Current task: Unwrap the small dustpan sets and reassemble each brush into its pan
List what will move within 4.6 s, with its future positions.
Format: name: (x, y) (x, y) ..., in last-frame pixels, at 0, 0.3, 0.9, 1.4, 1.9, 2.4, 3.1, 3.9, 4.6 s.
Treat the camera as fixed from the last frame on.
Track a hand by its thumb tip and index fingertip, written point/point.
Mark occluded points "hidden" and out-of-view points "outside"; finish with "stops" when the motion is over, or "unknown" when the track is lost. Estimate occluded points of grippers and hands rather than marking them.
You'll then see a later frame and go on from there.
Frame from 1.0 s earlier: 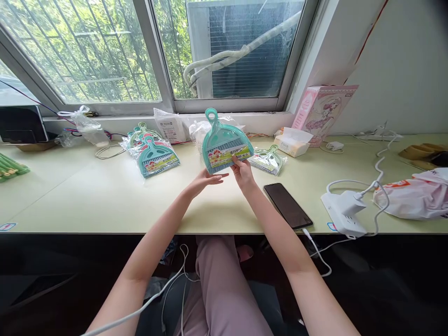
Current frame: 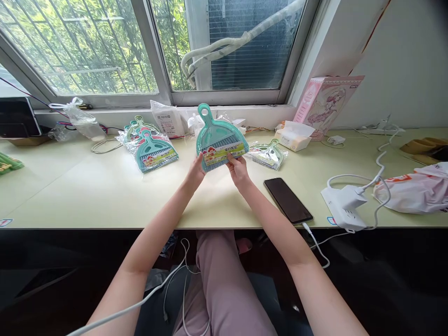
wrapped teal dustpan set: (220, 142) (217, 147) (218, 149) (219, 149) (222, 147) (201, 138) (209, 147) (222, 147) (214, 145)
left hand: (205, 152)/(211, 147) (215, 162)/(214, 154) (216, 163)/(213, 154) (218, 161)/(214, 156) (219, 162)/(216, 157) (198, 152)/(193, 149) (203, 162)/(200, 160) (217, 172)/(211, 147) (201, 153)/(199, 155)
right hand: (226, 152)/(228, 146) (223, 154)/(227, 151) (222, 156)/(226, 152) (223, 153)/(228, 148) (225, 154)/(229, 149) (230, 145)/(224, 147) (230, 149)/(229, 152) (238, 146)/(236, 141) (226, 155)/(228, 145)

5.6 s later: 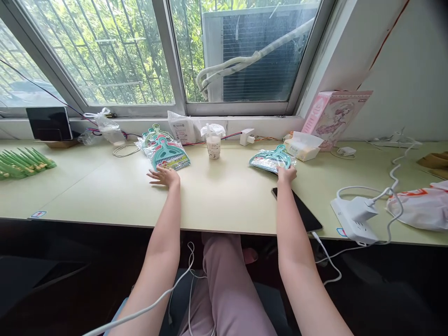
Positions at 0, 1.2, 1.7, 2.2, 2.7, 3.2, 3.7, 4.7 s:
teal dustpan: (169, 155) (178, 133) (215, 144) (230, 146) (227, 145) stops
small teal brush: (168, 153) (178, 133) (215, 143) (230, 145) stops
colorful label card: (174, 162) (187, 141) (219, 154) (233, 155) (231, 153) stops
clear plastic wrapper: (169, 156) (181, 130) (217, 141) (232, 143) stops
left hand: (170, 170)/(160, 166) (178, 156)/(170, 152) (204, 163)/(201, 162) (219, 164)/(215, 162) (219, 162)/(222, 159) (219, 162)/(223, 160) (220, 163)/(224, 159) (223, 165)/(224, 159)
right hand: (278, 164)/(285, 160) (218, 170)/(214, 168) (230, 163)/(227, 161) (237, 158)/(238, 164) (236, 159)/(237, 160) (236, 160)/(238, 159) (235, 162)/(237, 158) (242, 155)/(239, 161)

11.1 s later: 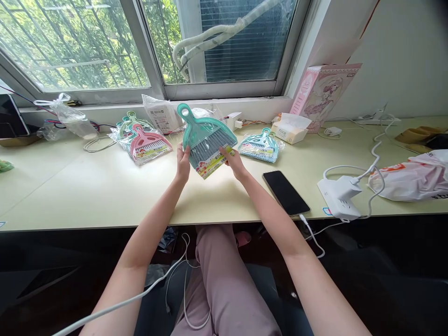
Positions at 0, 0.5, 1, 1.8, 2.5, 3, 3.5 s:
teal dustpan: (206, 139) (200, 151) (199, 153) (199, 153) (200, 154) (201, 155) (204, 153)
small teal brush: (207, 140) (202, 152) (201, 154) (201, 154) (202, 155) (204, 155) (206, 154)
colorful label card: (214, 162) (212, 170) (213, 173) (213, 172) (214, 172) (218, 169) (222, 166)
clear plastic wrapper: (205, 134) (191, 147) (187, 149) (186, 148) (177, 151) (154, 168) (139, 178)
left hand: (189, 144)/(190, 143) (167, 142)/(177, 146) (165, 143)/(176, 147) (168, 147)/(176, 148) (161, 149)/(169, 147) (111, 166)/(90, 163) (191, 150)/(192, 148)
right hand: (217, 147)/(223, 155) (210, 155)/(217, 161) (209, 158)/(221, 163) (210, 157)/(218, 163) (211, 156)/(221, 161) (216, 154)/(222, 160) (219, 155)/(225, 156)

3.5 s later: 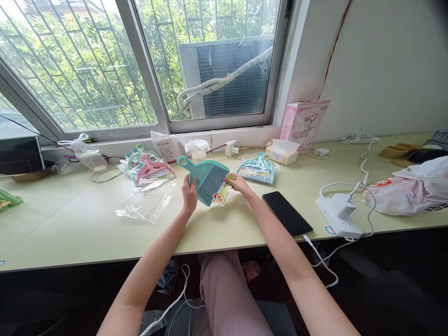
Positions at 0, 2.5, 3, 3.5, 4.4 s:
small teal brush: (209, 179) (204, 180) (204, 180) (205, 178) (215, 188)
colorful label card: (223, 190) (224, 206) stops

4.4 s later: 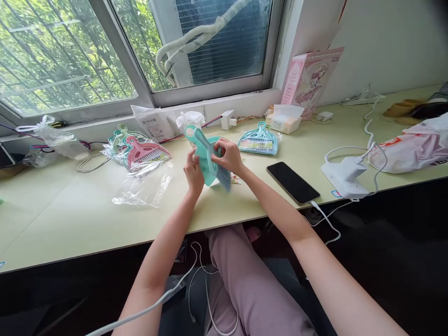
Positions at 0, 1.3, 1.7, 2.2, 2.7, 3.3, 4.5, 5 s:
teal dustpan: (206, 161) (203, 170) (208, 167) (211, 170) (210, 173) (187, 148) (208, 162) (210, 164)
small teal brush: (217, 164) (239, 159) (209, 162) (210, 164) (209, 166) (189, 148) (208, 159) (210, 161)
colorful label card: (235, 180) (235, 180) (235, 180) (235, 180) (235, 180) (239, 185) (224, 163) (217, 176)
left hand: (192, 154)/(193, 149) (189, 159)/(189, 160) (194, 154)/(195, 154) (202, 156)/(201, 157) (205, 158)/(202, 158) (186, 153)/(181, 146) (202, 161)/(204, 160) (209, 169)/(208, 164)
right hand: (211, 152)/(214, 153) (241, 144)/(240, 144) (218, 147)/(216, 148) (213, 154)/(212, 156) (209, 157)/(212, 158) (225, 177)/(224, 167) (207, 154)/(212, 161) (204, 170)/(210, 167)

